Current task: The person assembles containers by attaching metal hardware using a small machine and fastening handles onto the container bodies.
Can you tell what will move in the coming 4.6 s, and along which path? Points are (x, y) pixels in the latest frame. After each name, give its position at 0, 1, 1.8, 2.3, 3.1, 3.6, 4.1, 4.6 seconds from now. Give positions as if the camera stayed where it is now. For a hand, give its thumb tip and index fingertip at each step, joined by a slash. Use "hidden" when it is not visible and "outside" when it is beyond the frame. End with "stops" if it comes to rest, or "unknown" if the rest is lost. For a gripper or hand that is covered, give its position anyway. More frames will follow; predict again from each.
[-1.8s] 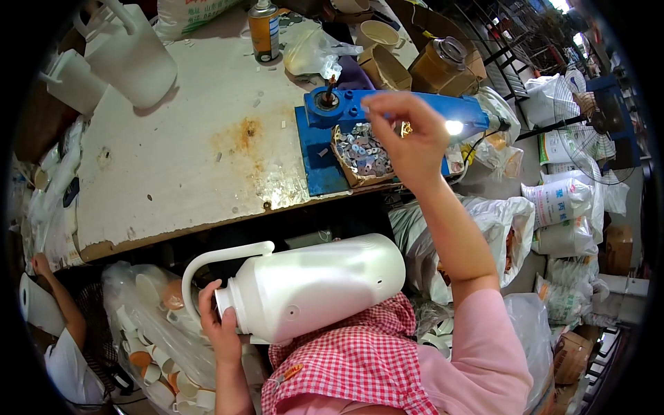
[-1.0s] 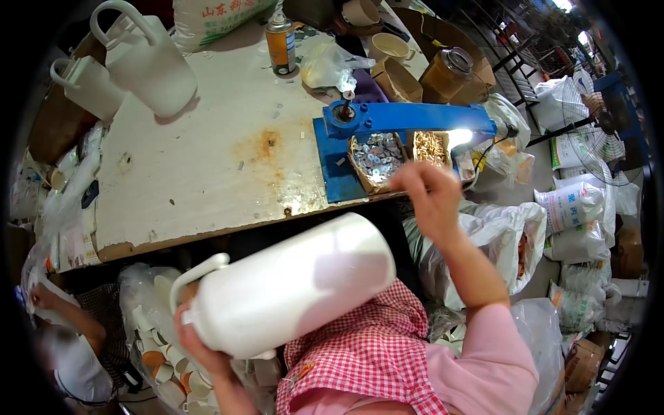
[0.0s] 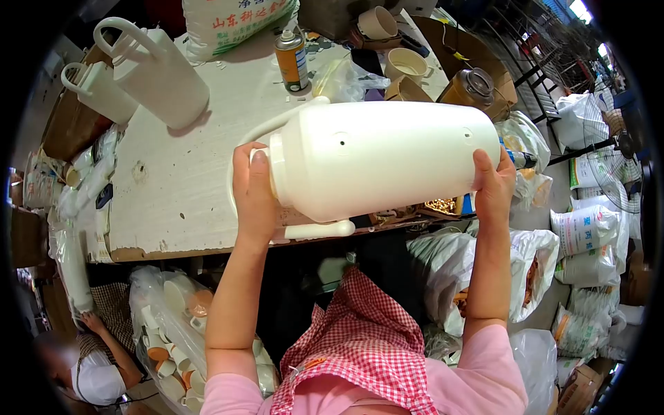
white plastic thermos body: (382, 158) (392, 158) (397, 153) (385, 145) (416, 164) (385, 190) (375, 192) (387, 184)
orange plastic handle: hidden hidden hidden hidden (525, 260) (424, 161) (405, 145) (373, 117)
left hand: (253, 153)/(267, 150) (272, 145)/(289, 147) (354, 132)/(346, 103) (346, 126)/(337, 100) (369, 152)/(348, 111) (364, 156)/(336, 120) (362, 162)/(335, 123) (364, 158)/(337, 118)
right hand: (478, 150)/(475, 138) (479, 146)/(475, 138) (489, 301)/(489, 299) (447, 285)/(450, 282) (513, 269)/(520, 248) (359, 112)/(370, 123) (359, 114)/(376, 122) (349, 134)/(367, 114)

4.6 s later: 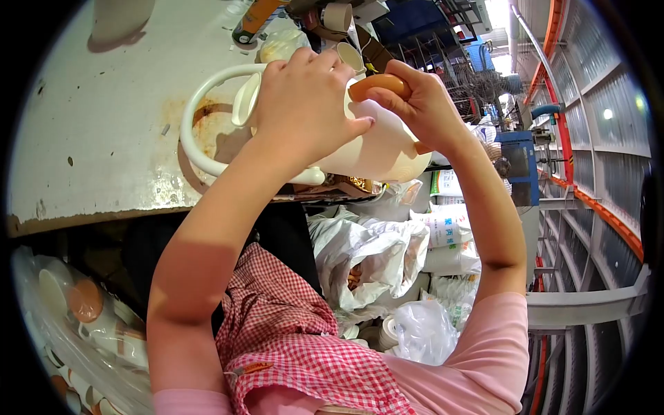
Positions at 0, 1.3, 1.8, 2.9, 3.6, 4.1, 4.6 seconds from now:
white plastic thermos body: (373, 145) (378, 139) (364, 131) (236, 331) (236, 304) (237, 286) (235, 284)
orange plastic handle: (392, 89) (426, 116) (408, 51) (177, 289) (176, 271) (176, 260) (176, 235)
left hand: (358, 118)/(344, 76) (420, 119)/(404, 100) (394, 46)/(365, 32) (192, 317)/(161, 305) unknown
right hand: (370, 93)/(379, 84) (431, 146)/(417, 137) (422, 171)/(411, 171) (371, 164)/(371, 157) unknown

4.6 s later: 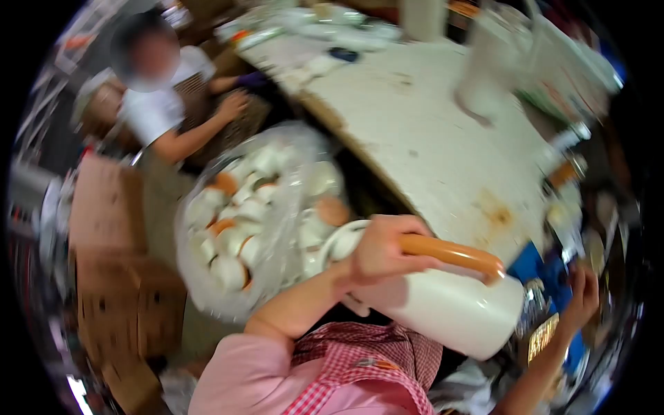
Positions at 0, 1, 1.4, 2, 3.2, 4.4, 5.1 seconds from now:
white plastic thermos body: (441, 299) (438, 305) (441, 307) (440, 301) (531, 265) (551, 281) (550, 295)
orange plastic handle: (448, 252) (433, 248) (435, 250) (427, 247) (531, 179) (587, 244) (585, 264)
left hand: (408, 267)/(403, 245) (398, 266)/(388, 238) (405, 267)/(390, 238) (397, 259)/(385, 235) (498, 186)/(486, 165) (586, 255)/(584, 233) (582, 281)/(578, 266)
right hand: (575, 268)/(571, 267) (526, 315)/(529, 309) (528, 309)/(530, 308) (544, 320)/(548, 316) (555, 304)/(549, 285) (573, 308)/(563, 292) (572, 307)/(566, 287)

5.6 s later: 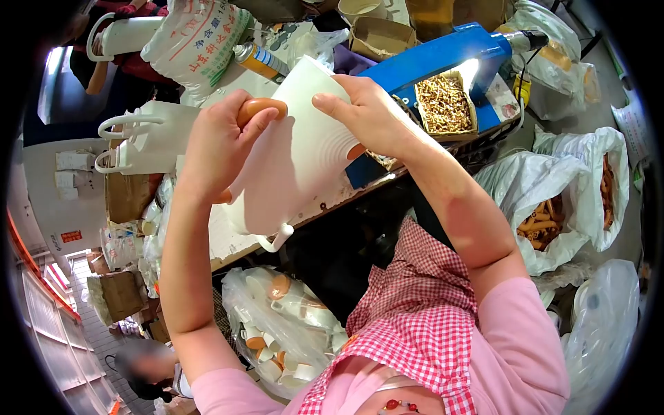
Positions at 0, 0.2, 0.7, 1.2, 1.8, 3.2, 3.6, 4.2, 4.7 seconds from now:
white plastic thermos body: (293, 147) (293, 149) (265, 139) (281, 230) (421, 247) (388, 278) (404, 265) (178, 234) (177, 306)
orange plastic handle: (254, 109) (241, 116) (367, 161) (367, 362) (345, 319) (366, 307) (360, 320) (146, 278) (158, 312)
white round base cap: hidden hidden hidden hidden hidden (406, 227) (473, 183) (195, 251) hidden
left hand: (273, 110)/(257, 114) (274, 110)/(255, 116) (259, 109)/(261, 106) (272, 296)/(273, 274) (368, 317)/(358, 289) (382, 321)/(367, 295) (363, 327)/(352, 304) (176, 258)/(174, 254) (122, 127)/(113, 108)
right hand: (316, 97)/(315, 96) (317, 98)/(314, 98) (328, 114)/(337, 108) (560, 287)/(567, 284) (559, 231)/(567, 217) (413, 256)/(429, 230) (470, 148)/(447, 147) (431, 189)/(419, 197) (350, 248)/(347, 243)

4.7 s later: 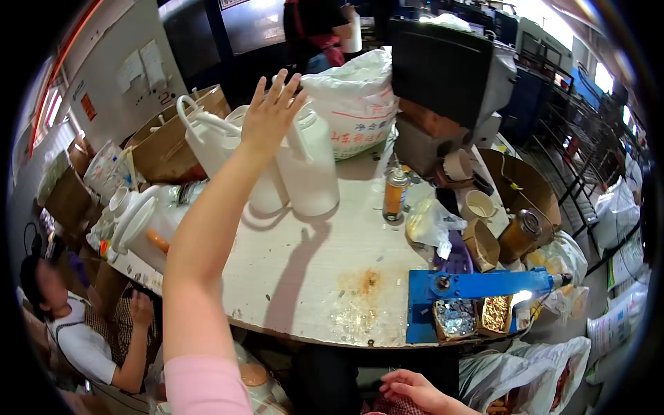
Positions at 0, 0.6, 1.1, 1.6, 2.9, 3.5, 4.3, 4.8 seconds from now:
white plastic thermos body: (308, 166) (304, 364) (367, 409) (380, 402) (380, 411) (377, 413) (379, 410) (370, 409)
left hand: (281, 122)/(299, 97) (194, 379)/(181, 368) (321, 411)/(310, 392) (321, 403)/(310, 387) (321, 397)/(316, 381) (322, 396)/(319, 381) (324, 396)/(319, 383) (301, 395)/(301, 381)
right hand: (393, 384)/(386, 379) (401, 396)/(406, 377) (500, 331)/(499, 330) (491, 305)/(496, 305) (449, 274)/(446, 269) (451, 314)/(449, 309) (463, 278)/(465, 276) (472, 301)/(474, 297)

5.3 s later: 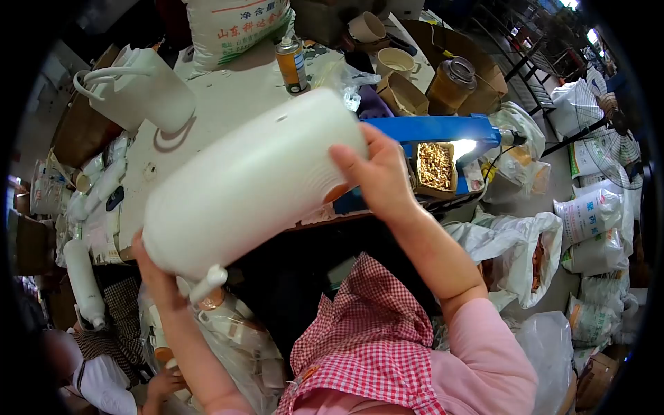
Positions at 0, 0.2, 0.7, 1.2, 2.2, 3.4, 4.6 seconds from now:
white plastic thermos body: (254, 185) (319, 137) (384, 134) (386, 134) (376, 126) (397, 134) (366, 152)
orange plastic handle: hidden hidden hidden hidden hidden (417, 295) (416, 132)
left hand: (147, 236)/(153, 222) (193, 160)/(205, 152) (278, 136)/(281, 130) (280, 136)/(279, 126) (343, 107)/(331, 88) (369, 129)/(344, 94) (353, 134)/(330, 103)
right hand: (335, 147)/(331, 138) (415, 116)/(411, 109) (469, 134)/(469, 122) (462, 134)/(463, 125) (485, 244)/(488, 243) (410, 314)/(412, 302) (351, 84)/(366, 103)

